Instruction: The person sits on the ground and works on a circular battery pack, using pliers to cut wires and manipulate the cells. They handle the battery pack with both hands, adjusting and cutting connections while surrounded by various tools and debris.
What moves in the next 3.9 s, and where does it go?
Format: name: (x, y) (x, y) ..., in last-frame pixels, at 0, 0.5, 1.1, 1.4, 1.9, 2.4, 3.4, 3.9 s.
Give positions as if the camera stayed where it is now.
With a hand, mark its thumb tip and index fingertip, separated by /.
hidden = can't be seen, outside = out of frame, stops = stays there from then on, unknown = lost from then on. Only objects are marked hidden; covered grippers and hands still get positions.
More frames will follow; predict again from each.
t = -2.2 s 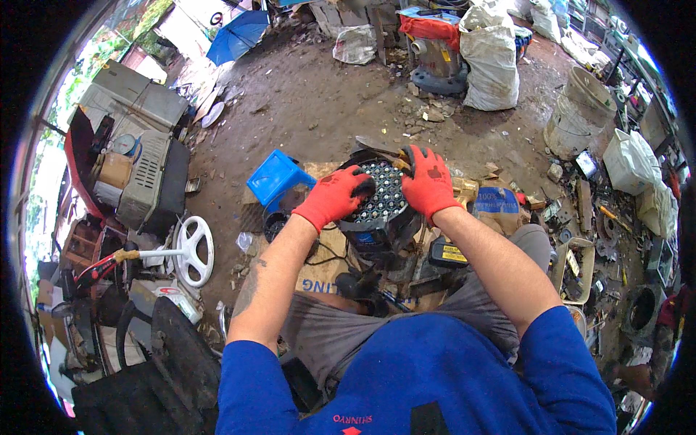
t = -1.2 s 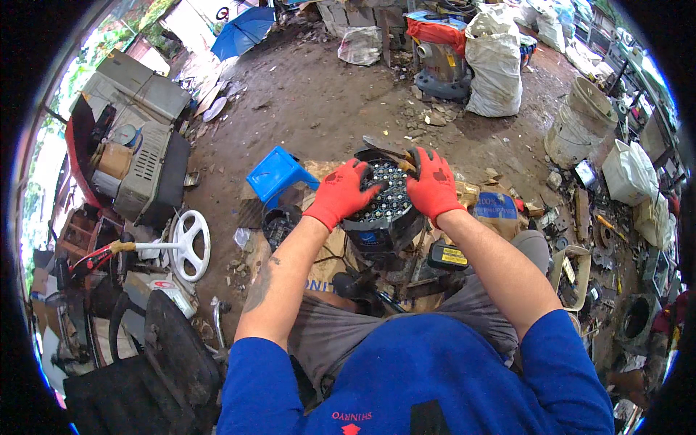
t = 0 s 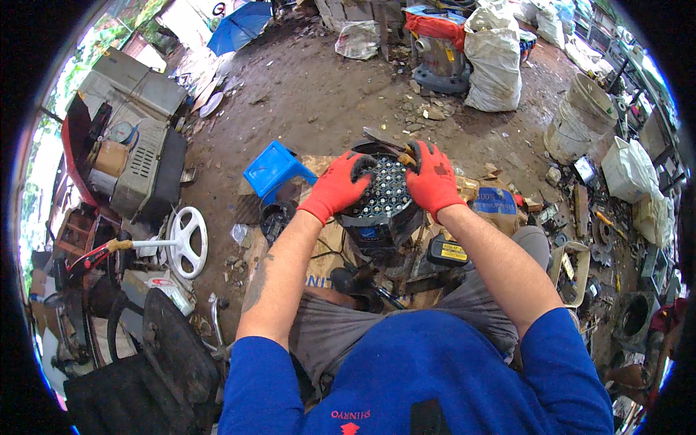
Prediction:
round black battery pack with a grid of cells: (381, 191) (382, 191) (375, 193) (396, 184) (390, 186) (383, 192) (409, 223) (409, 227)
yellow-handled cutting pliers: (403, 153) (404, 153) (407, 152) (438, 139) (434, 142) (420, 156) (453, 256) (489, 236)
left hand: (371, 179)/(365, 161) (374, 184)/(370, 163) (338, 161)/(335, 153) (269, 265)/(272, 253) (273, 374)/(267, 372) (322, 201)/(312, 178) (366, 211)/(378, 189) (363, 221)/(376, 196)
right hand: (410, 169)/(418, 142) (411, 170)/(418, 142) (411, 169)/(417, 140) (436, 156)/(441, 132) (432, 158)/(435, 134) (423, 172)/(428, 143) (470, 276)/(456, 262) (525, 257)/(499, 233)

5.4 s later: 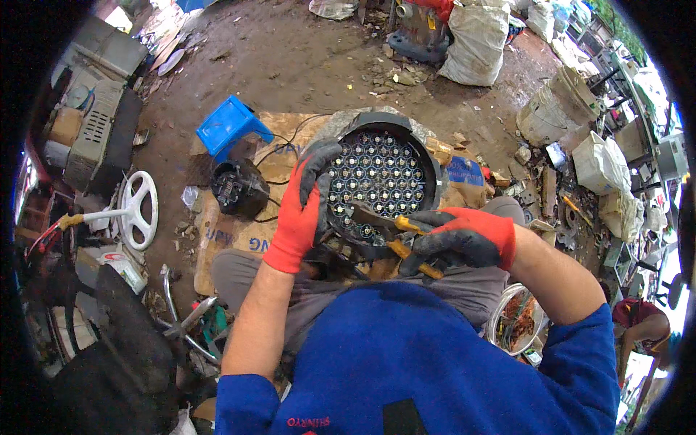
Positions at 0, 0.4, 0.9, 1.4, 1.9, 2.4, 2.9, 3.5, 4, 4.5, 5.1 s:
round black battery pack with a grid of cells: (377, 185) (379, 183) (380, 183) (383, 188) (385, 189) (384, 195) (393, 207) (404, 201) (391, 186) (341, 161) (326, 155)
yellow-handled cutting pliers: (398, 233) (388, 232) (386, 230) (388, 227) (389, 229) (391, 226) (400, 221) (455, 216) (450, 174) (405, 152) (384, 127)
left hand: (320, 183)/(331, 153) (324, 184)/(334, 155) (328, 185)/(338, 158) (329, 190)/(342, 158) (329, 185)/(342, 159) (330, 197)/(337, 163) (362, 218)/(378, 184) (374, 216)/(374, 188) (348, 204)/(345, 187) (287, 179)/(282, 164) (276, 173)/(269, 164)
right hand: (425, 254)/(400, 237) (417, 251)/(394, 250) (410, 234)/(397, 243) (407, 228)/(391, 239) (417, 240)/(386, 249) (409, 239)/(399, 247) (432, 245)/(419, 225) (468, 242)/(452, 206) (439, 194)/(455, 164) (395, 168)/(416, 140) (370, 148)/(396, 116)

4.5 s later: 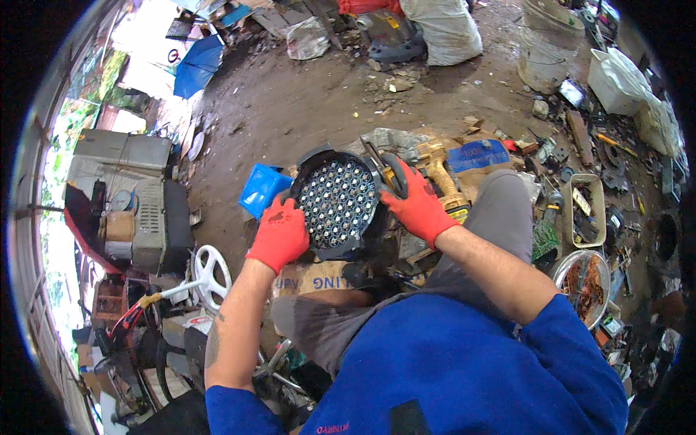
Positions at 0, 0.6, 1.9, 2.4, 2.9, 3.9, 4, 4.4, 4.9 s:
round black battery pack with a grid of cells: (337, 204) (327, 202) (323, 204) (324, 206) stops
yellow-handled cutting pliers: (387, 174) (359, 161) (334, 166) (333, 166) (333, 167) (333, 172) stops
right hand: (381, 194)/(395, 157) (353, 186)/(368, 145) (348, 184)/(336, 150) (354, 186)/(336, 155) (354, 186)/(336, 157) (355, 190)/(333, 160) stops

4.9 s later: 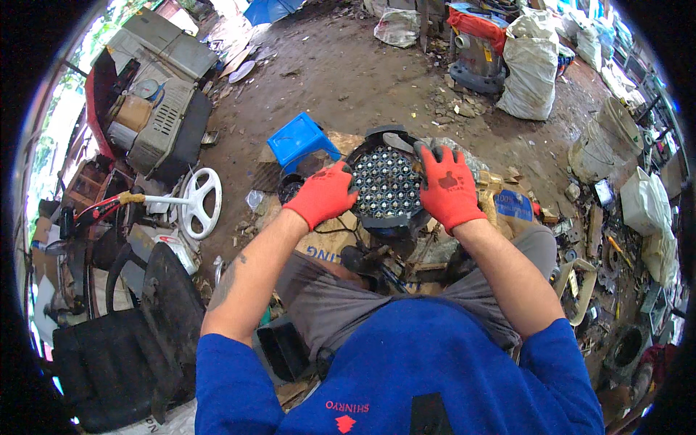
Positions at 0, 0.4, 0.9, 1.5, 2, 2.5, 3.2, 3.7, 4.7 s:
round black battery pack with a grid of cells: (387, 185) (387, 185) (387, 186) (387, 185) (389, 185) (396, 183) (388, 188) (437, 208) (415, 206)
yellow-handled cutting pliers: (418, 156) (417, 156) (415, 156) (417, 156) (419, 157) (435, 152) (426, 163) (477, 211) (484, 253)
left hand: (355, 196)/(346, 185) (352, 198)/(344, 188) (357, 196)/(346, 188) (354, 197)/(347, 183) (355, 183)/(352, 170) (261, 325)/(250, 310) (310, 292)/(285, 264) (421, 275)/(418, 225) (414, 282)/(410, 251)

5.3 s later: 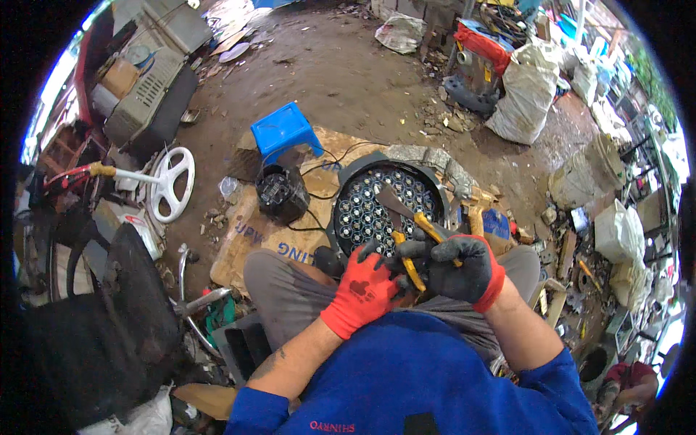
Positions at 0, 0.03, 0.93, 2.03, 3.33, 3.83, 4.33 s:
round black battery pack with a grid of cells: (385, 213) (387, 214) (396, 222) (397, 223) (381, 231) stops
yellow-handled cutting pliers: (410, 223) (410, 222) (409, 221) (438, 247) (415, 166) (413, 167) (418, 164)
left hand: (397, 297)/(403, 276) (398, 297)/(404, 277) (407, 302)/(410, 287) (390, 307)/(396, 287) (351, 196)/(371, 185) (357, 193)/(371, 182) (360, 191)/(381, 182)
right hand: (443, 254)/(409, 236) (443, 252)/(409, 233) (434, 241)/(415, 230) (455, 290)/(434, 263) (412, 202)/(424, 171) (412, 202)/(424, 171) (416, 198)/(428, 167)

